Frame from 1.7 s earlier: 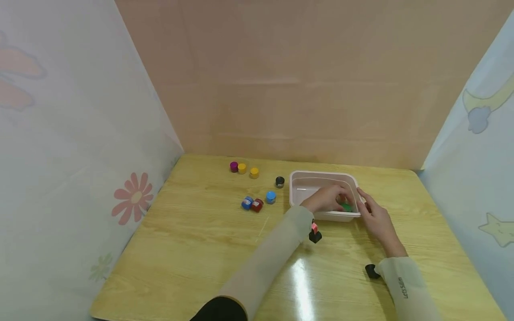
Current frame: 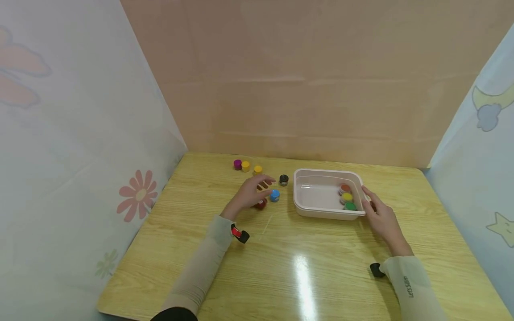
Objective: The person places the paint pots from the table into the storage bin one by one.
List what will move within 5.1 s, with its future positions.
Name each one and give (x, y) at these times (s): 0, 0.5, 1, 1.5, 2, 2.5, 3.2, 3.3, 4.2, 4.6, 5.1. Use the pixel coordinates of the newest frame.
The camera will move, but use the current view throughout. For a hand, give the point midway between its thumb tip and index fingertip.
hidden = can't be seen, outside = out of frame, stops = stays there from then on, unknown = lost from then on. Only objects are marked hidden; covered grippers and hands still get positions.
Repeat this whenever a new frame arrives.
red paint pot: (262, 205) (262, 205) (262, 202) (263, 200) (267, 190) (273, 184) (293, 182) (296, 182) (322, 179) (331, 178) (335, 179)
left hand: (278, 187) (267, 198) (269, 203) (270, 202) (273, 191) (280, 185) (301, 184) (303, 184) (331, 181) (341, 180) (344, 182)

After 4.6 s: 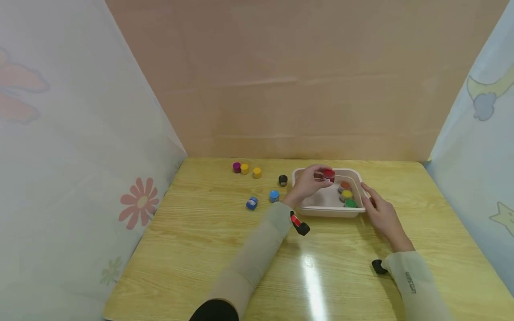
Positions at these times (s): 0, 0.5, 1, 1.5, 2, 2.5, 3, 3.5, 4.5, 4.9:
red paint pot: (328, 176) (332, 177) (334, 180) (331, 183) (331, 185) stops
left hand: (338, 178) (342, 179) (344, 183) (341, 186) (341, 187) (339, 189) (341, 188) (342, 185) (298, 171) (272, 179)

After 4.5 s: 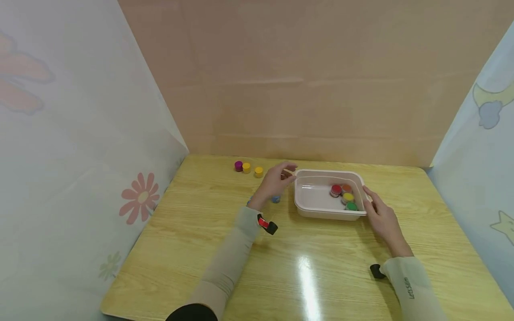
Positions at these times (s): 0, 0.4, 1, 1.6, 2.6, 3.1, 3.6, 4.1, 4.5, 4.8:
dark blue paint pot: (253, 203) (253, 203) (253, 203) (254, 201) (259, 193) (265, 190) (277, 190) (301, 192) (322, 190) (334, 192)
left hand: (301, 172) (274, 179) (257, 193) (259, 201) (264, 193) (273, 192) (286, 192) (311, 194) (334, 194) (345, 196)

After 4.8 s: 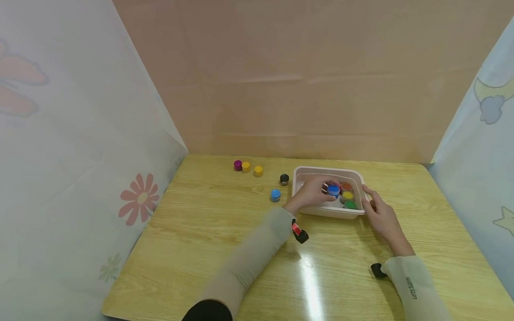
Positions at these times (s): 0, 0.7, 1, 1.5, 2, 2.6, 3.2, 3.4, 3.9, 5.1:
left hand: (344, 194) (346, 201) (344, 199) (344, 197) (345, 197) (344, 196) (329, 177) (318, 171) (280, 160) (265, 172)

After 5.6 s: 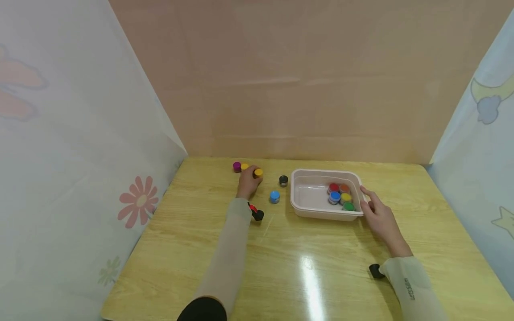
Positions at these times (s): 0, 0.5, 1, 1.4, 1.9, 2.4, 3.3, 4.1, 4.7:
yellow paint pot: (258, 173) (263, 169) (272, 167) (278, 168) (289, 169) (294, 172) (318, 187) (335, 199) (335, 203)
left hand: (265, 174) (271, 170) (281, 165) (288, 166) (295, 169) (300, 172) (328, 189) (345, 203) (345, 207)

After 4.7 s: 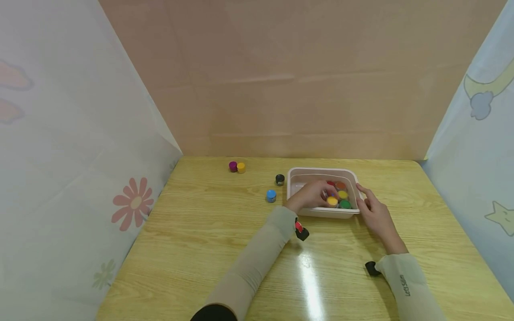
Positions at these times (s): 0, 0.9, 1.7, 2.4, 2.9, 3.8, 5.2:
left hand: (341, 205) (342, 205) (341, 194) (294, 163) (287, 176) (287, 181) (287, 181)

